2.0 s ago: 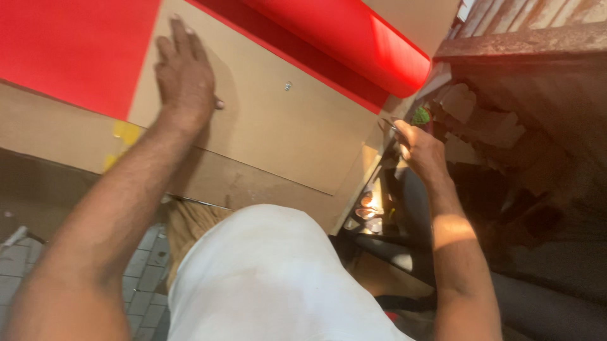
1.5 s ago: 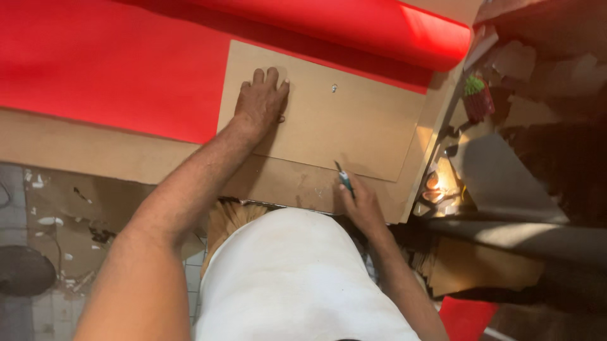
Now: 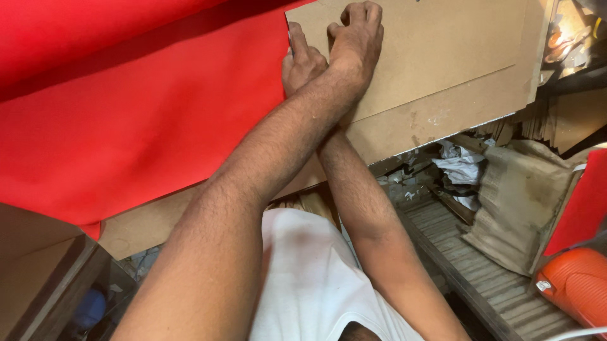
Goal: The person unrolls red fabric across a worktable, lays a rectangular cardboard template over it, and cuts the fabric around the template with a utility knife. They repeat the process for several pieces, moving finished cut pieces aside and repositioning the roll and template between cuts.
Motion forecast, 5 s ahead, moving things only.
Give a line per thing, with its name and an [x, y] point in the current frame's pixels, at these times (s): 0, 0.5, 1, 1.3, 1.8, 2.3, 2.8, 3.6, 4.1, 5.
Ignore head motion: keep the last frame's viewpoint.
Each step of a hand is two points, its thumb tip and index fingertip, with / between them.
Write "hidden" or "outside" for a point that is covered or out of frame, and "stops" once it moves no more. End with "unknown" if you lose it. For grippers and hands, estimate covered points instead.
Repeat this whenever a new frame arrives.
rectangular cardboard template: [413, 47] [409, 66] [408, 61] [408, 58] [441, 31] [408, 30] [403, 30] stops
teal and red utility knife: [291, 38] [310, 109] [326, 167] [327, 159] [376, 118] stops
left hand: [349, 58]/[362, 19] [342, 66]/[349, 40] unknown
right hand: [291, 53]/[296, 25] [310, 131]/[314, 119] [327, 173]/[329, 151] [346, 171]/[332, 152] [463, 80]/[491, 54] [541, 15]/[513, 19] outside [606, 210]/[592, 190] outside [560, 249]/[563, 251]

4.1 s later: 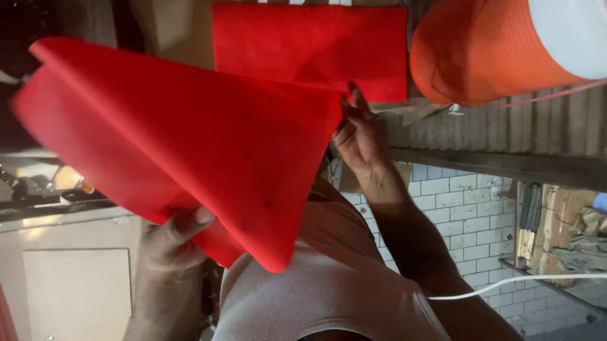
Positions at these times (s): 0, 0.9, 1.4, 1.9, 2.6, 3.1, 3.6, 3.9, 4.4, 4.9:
rectangular cardboard template: [78, 296] [78, 296] [78, 296] [78, 296] [78, 296] [76, 302] outside outside outside outside
cut red fabric rectangle: [194, 137] [317, 44] [318, 33] [281, 61] hidden hidden hidden hidden hidden hidden
left hand: [206, 211]/[197, 164] [228, 61]/[221, 52] [225, 64]/[203, 56] [209, 214]/[188, 209] outside outside outside outside outside outside
right hand: [342, 107]/[342, 77] [396, 82]/[403, 74] [389, 86]/[410, 73] [257, 148]/[252, 131] [122, 253]/[101, 217] [80, 241]/[91, 228] [32, 335]/[42, 322] outside outside outside

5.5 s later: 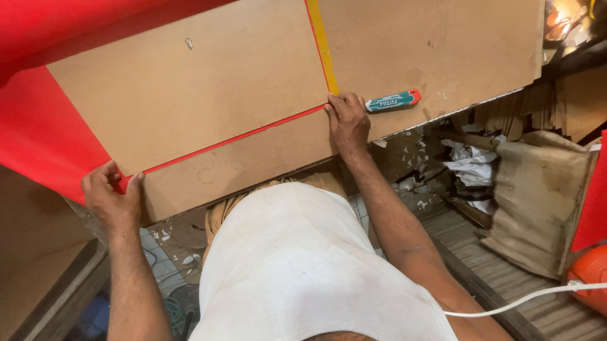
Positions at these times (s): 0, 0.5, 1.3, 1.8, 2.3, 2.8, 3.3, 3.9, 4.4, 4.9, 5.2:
rectangular cardboard template: [194, 81] [196, 85] [202, 82] [201, 81] [207, 77] [208, 78] [201, 82] [196, 78] [199, 76] [190, 80] [182, 86]
teal and red utility knife: [392, 101] [392, 101] [392, 101] [392, 101] [392, 101] [392, 101] [392, 101] [392, 101] [375, 88] outside outside
roll of red fabric: [62, 33] [69, 16] [25, 41] outside outside outside outside outside outside stops
left hand: [141, 176]/[115, 167] [140, 180]/[115, 166] [145, 174]/[120, 164] [146, 173]/[119, 159] [145, 169]/[117, 157] [140, 170]/[114, 158] [141, 172]/[115, 159] [139, 171]/[114, 159] [158, 125]/[108, 111] [174, 106]/[93, 81] [152, 113]/[94, 80]
right hand: [326, 108]/[330, 96] [329, 107]/[331, 101] [334, 104]/[335, 97] [333, 102]/[334, 91] [331, 99]/[332, 93] [327, 99]/[328, 94] [328, 101]/[329, 94] [327, 99]/[328, 94] [387, 98]/[381, 80] [180, 14]/[172, 3] outside

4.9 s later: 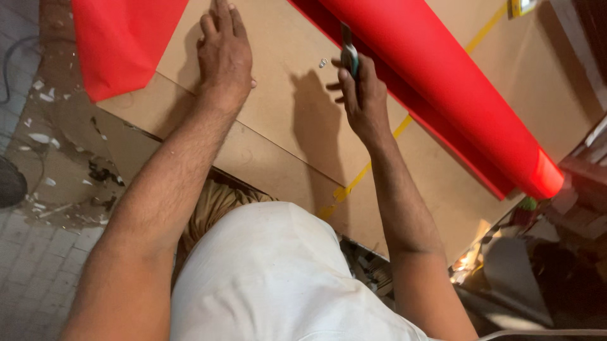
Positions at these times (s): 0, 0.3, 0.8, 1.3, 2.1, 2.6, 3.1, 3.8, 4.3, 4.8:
rectangular cardboard template: [285, 85] [276, 83] [279, 89] [283, 87] [276, 91] hidden hidden [299, 88] [295, 84] [292, 94]
teal and red utility knife: [350, 55] outside hidden hidden hidden [393, 95] [424, 126] [302, 160] [263, 77] outside
left hand: [252, 82]/[228, 6] [231, 66]/[226, 2] [229, 66]/[229, 4] [232, 60]/[227, 7] [236, 76]/[229, 24] unknown
right hand: [345, 72]/[347, 58] outside outside outside [318, 30]/[306, 6] [402, 106]/[393, 89] [431, 140]/[425, 121] [296, 166]/[308, 149] [162, 41]/[183, 33] outside

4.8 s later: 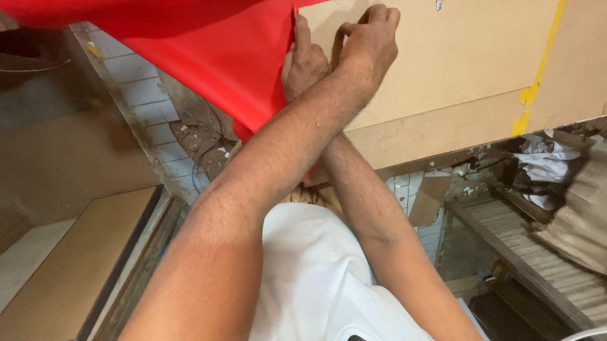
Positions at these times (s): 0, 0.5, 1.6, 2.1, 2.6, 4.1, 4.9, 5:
rectangular cardboard template: [432, 52] [434, 61] [393, 84] [431, 46] [421, 42] hidden hidden hidden
teal and red utility knife: [295, 24] [291, 26] [312, 165] [458, 128] [575, 73] [575, 73] hidden hidden
left hand: [339, 48]/[360, 32] [335, 42]/[353, 28] [341, 46]/[350, 31] [316, 109]/[322, 78] [309, 130]/[304, 106] outside outside outside
right hand: [295, 47]/[303, 16] [289, 49]/[299, 21] [316, 175]/[318, 152] [455, 136]/[498, 125] [498, 80]/[530, 66] outside outside outside

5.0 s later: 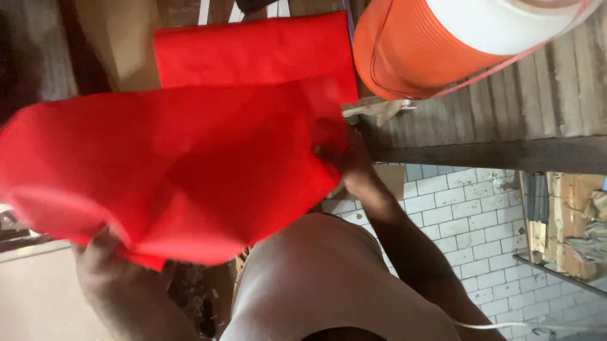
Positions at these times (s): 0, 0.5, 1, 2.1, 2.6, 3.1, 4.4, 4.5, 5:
cut red fabric rectangle: [180, 166] [244, 65] [246, 64] hidden hidden hidden hidden hidden hidden
stack of red fabric rectangles: [254, 52] [254, 52] [263, 86] [262, 66] [262, 58] [266, 79] hidden hidden hidden
left hand: [127, 208]/[120, 191] [187, 100]/[176, 94] [181, 94]/[170, 92] [158, 86]/[142, 72] [161, 88]/[147, 76] [167, 63]/[144, 30] outside outside outside
right hand: [318, 151]/[320, 126] [332, 52]/[345, 23] [319, 78]/[347, 62] [331, 77]/[339, 67] [330, 78]/[341, 65] [309, 65]/[323, 30] [242, 196]/[233, 182] [233, 254]/[221, 242] outside

